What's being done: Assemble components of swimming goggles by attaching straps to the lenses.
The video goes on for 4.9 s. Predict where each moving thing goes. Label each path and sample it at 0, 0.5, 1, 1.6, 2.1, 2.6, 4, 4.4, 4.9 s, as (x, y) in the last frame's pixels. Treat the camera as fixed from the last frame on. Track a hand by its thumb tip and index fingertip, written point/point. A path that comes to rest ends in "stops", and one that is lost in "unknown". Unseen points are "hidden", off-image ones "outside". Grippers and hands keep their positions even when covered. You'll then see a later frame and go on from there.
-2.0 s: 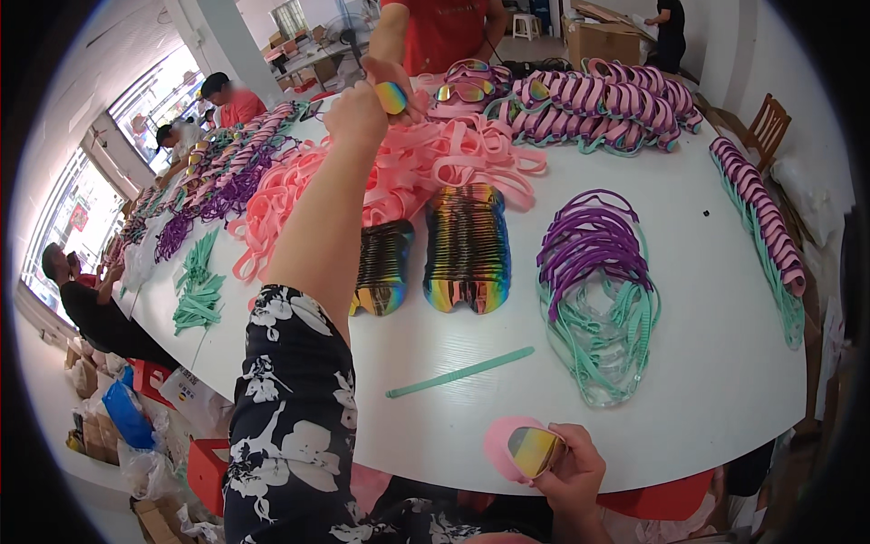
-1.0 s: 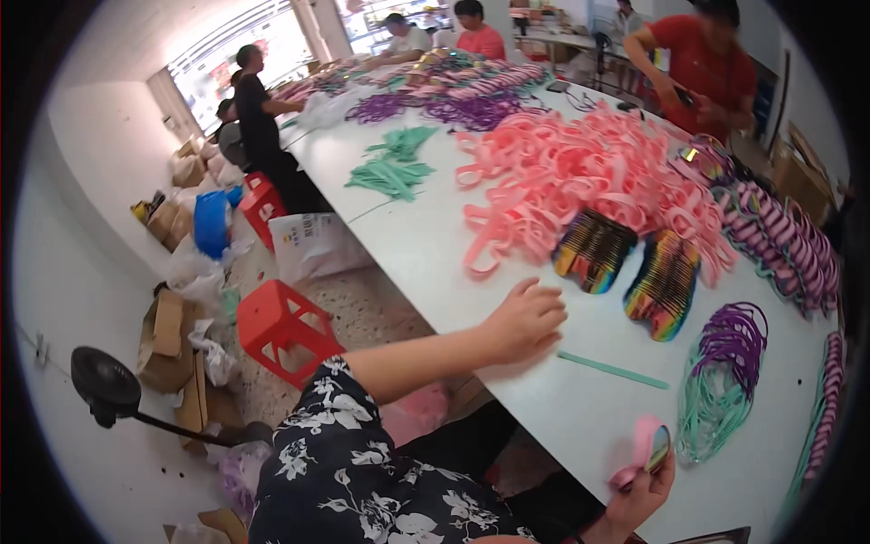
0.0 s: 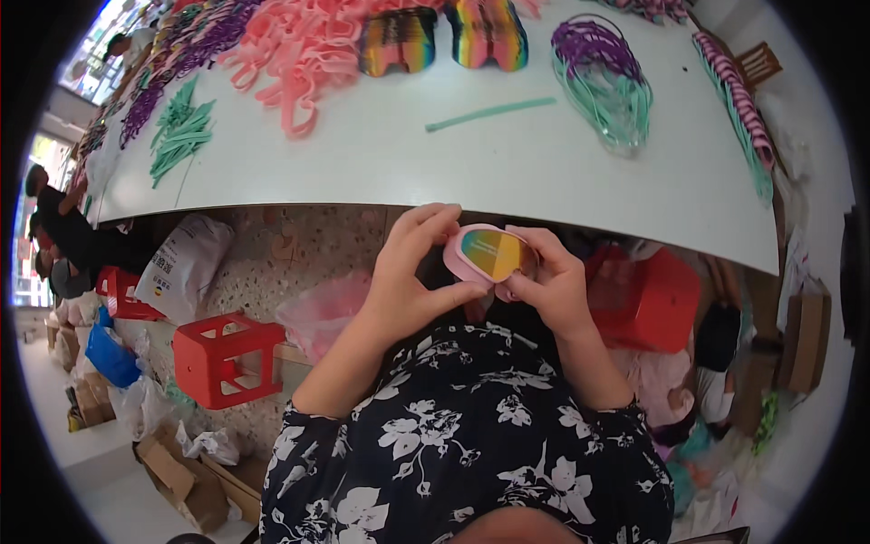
mirrored goggle lens with pink seal: (491, 256) (496, 283) (495, 282) (490, 294) (483, 290) (483, 288) (485, 302) (484, 299) (495, 290)
left hand: (479, 287)/(455, 212) (489, 312)/(498, 253) (485, 305)/(482, 256) (488, 321)/(479, 277) (483, 307)/(465, 273) (474, 297)/(460, 273) (483, 308)/(468, 284) (485, 299)/(475, 270) (479, 290)/(477, 267)
right hand: (507, 281)/(505, 236) (504, 300)/(501, 258) (502, 322)/(518, 258) (512, 300)/(503, 255) (504, 285)/(496, 263) (497, 279)/(486, 266) (493, 279)/(495, 280) (491, 287)/(489, 278) (509, 274)/(500, 264)

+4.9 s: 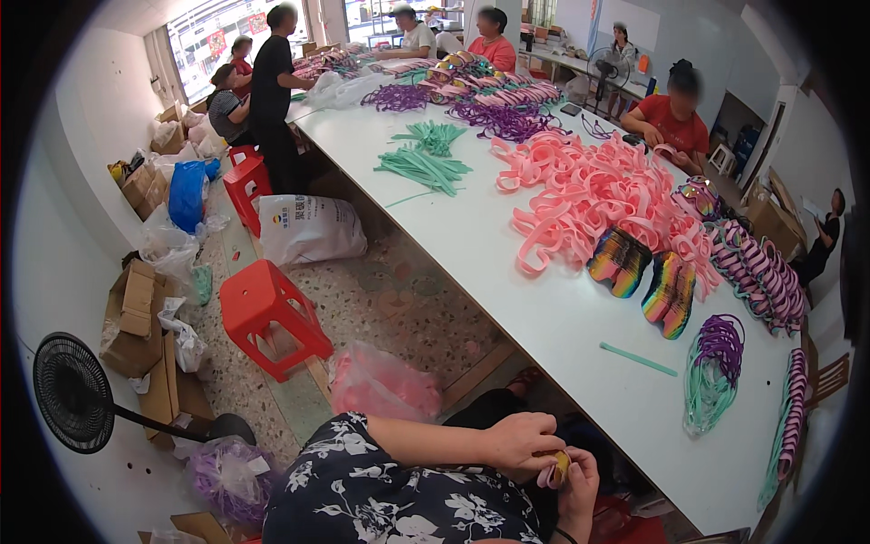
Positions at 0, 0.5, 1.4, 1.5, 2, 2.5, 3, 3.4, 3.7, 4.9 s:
left hand: (550, 462)/(559, 447) (547, 466)/(555, 454) (540, 457)/(559, 432) (538, 458)/(558, 429) (547, 476)/(567, 451) (546, 473)/(564, 450) (538, 473)/(559, 451) (553, 464)/(562, 450) (551, 463)/(562, 447) (549, 462)/(558, 442)
right hand: (572, 465)/(569, 455) (569, 459)/(565, 457) (564, 455)/(565, 438) (564, 455)/(564, 438) (571, 466)/(578, 456) (566, 472)/(573, 462) (538, 486)/(571, 456) (543, 483)/(574, 448) (541, 482)/(570, 448) (537, 486)/(567, 449)

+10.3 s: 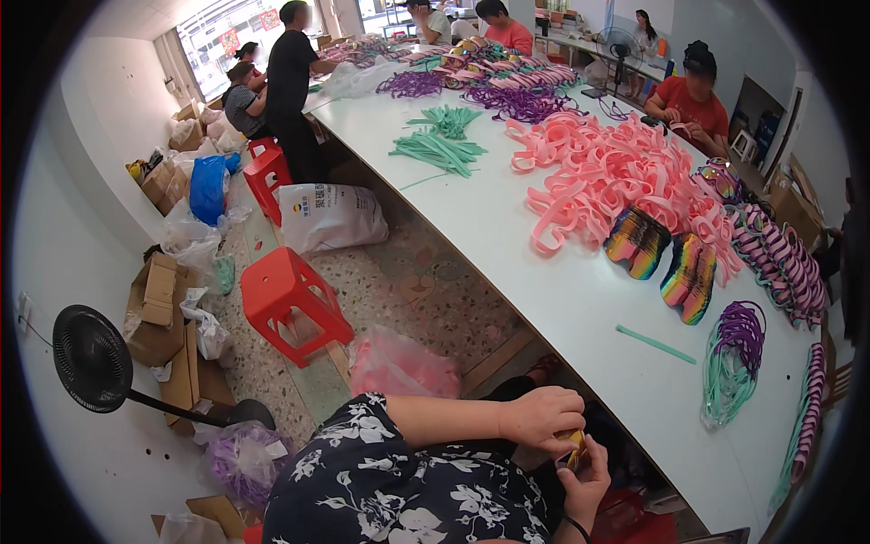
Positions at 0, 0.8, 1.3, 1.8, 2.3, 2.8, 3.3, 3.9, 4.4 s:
mirrored goggle lens with pink seal: (572, 447) (572, 444) (577, 431) (578, 435) (567, 430) (566, 434) (564, 457) (567, 461) (560, 459)
left hand: (570, 447)/(576, 426) (567, 445)/(575, 426) (578, 411)/(571, 370) (555, 401)/(568, 405) (556, 426)/(564, 428) (558, 432)/(554, 412) (542, 459)/(577, 436) (545, 462)/(570, 436) (540, 452)/(563, 428)
right hand: (554, 471)/(587, 436) (553, 470)/(584, 436) (555, 461)/(597, 436) (559, 461)/(600, 441) (550, 461)/(589, 435) (550, 466)/(589, 441) (552, 486)/(579, 447) (582, 479)/(578, 448) (587, 475)/(581, 458)

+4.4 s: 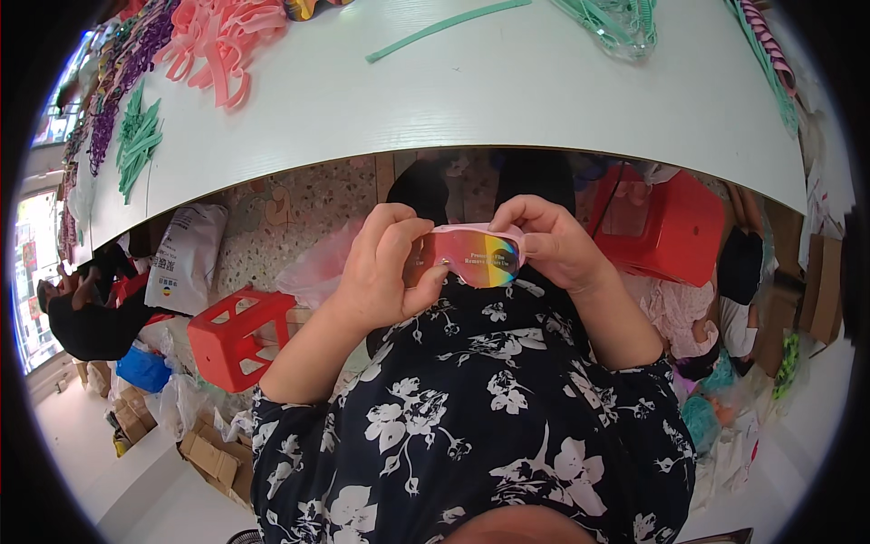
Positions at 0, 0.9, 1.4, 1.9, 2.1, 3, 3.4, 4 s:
mirrored goggle lens with pink seal: (465, 254) (479, 231) (485, 231) (496, 232) stops
left hand: (439, 267)/(425, 223) (458, 245)/(435, 215) (459, 248)/(437, 224) (472, 244)/(450, 219) (473, 243)/(449, 219) (478, 254)/(455, 225) (479, 245)/(456, 226) (478, 243)/(455, 220)
right hand: (519, 242)/(495, 225) (513, 203)/(508, 204) (517, 203)/(516, 208) (536, 208)/(531, 213) (533, 207)/(525, 210) (530, 207)/(528, 208) (546, 210)/(536, 212) (536, 209)/(514, 206)

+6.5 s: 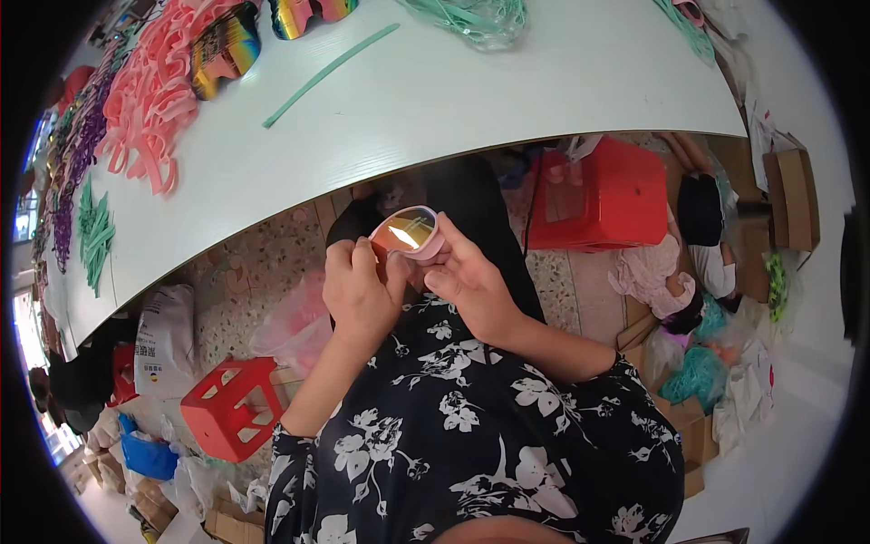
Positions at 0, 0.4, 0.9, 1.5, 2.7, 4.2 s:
mirrored goggle lens with pink seal: (405, 235) (402, 226) (411, 239) (422, 248) (428, 249) (425, 268)
left hand: (397, 256)/(369, 238) (399, 243)/(370, 232) (407, 257)/(381, 251) (418, 272)/(383, 248) (438, 283)/(391, 246) (433, 302)/(396, 259)
right hand: (431, 278)/(437, 218) (441, 263)/(430, 223) (447, 242)/(438, 243) (424, 265)/(418, 239) (420, 260)/(417, 242) (425, 274)/(425, 244)

